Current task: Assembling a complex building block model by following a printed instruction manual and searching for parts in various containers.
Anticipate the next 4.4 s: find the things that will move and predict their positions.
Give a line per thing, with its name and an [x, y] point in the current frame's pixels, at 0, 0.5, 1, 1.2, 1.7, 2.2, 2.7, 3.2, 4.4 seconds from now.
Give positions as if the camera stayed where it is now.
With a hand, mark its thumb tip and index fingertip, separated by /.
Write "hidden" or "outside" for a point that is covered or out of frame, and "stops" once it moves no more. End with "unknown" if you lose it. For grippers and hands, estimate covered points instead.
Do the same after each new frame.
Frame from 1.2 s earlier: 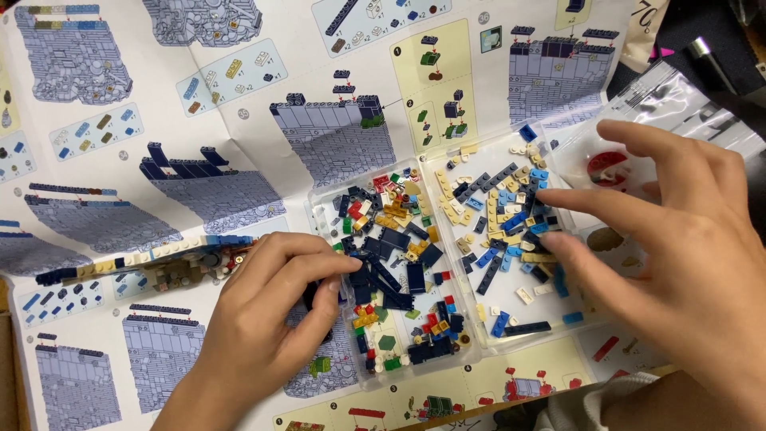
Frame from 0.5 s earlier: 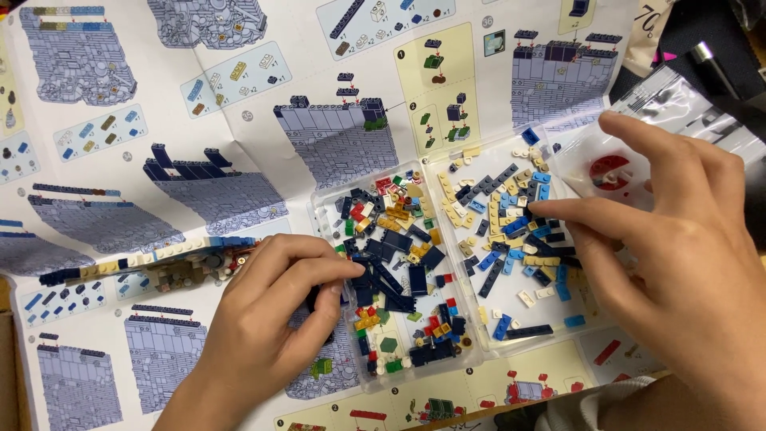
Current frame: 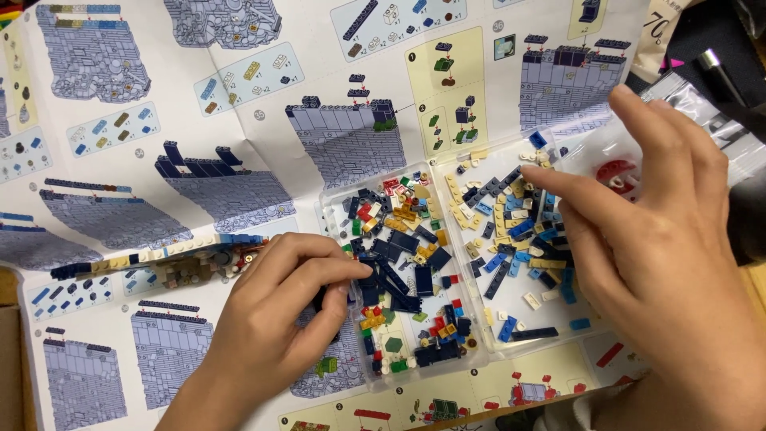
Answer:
long dark navy building plate: [535, 334] [535, 334] [535, 334] [535, 334] [535, 334] [535, 334] [528, 338] [528, 261] [519, 287]
left hand: [340, 282]/[363, 266] [340, 283]/[364, 267] [339, 282]/[365, 268] [338, 282]/[364, 268] [338, 282]/[361, 266] [334, 281]/[350, 256] [333, 280]/[351, 257] stops
right hand: [575, 207]/[534, 175] [561, 220]/[515, 188] [544, 224]/[503, 193] [535, 234]/[492, 197] [567, 233]/[521, 200] [735, 265]/[629, 256] [552, 363]/[529, 331] [533, 284]/[526, 234] [538, 303]/[527, 200]

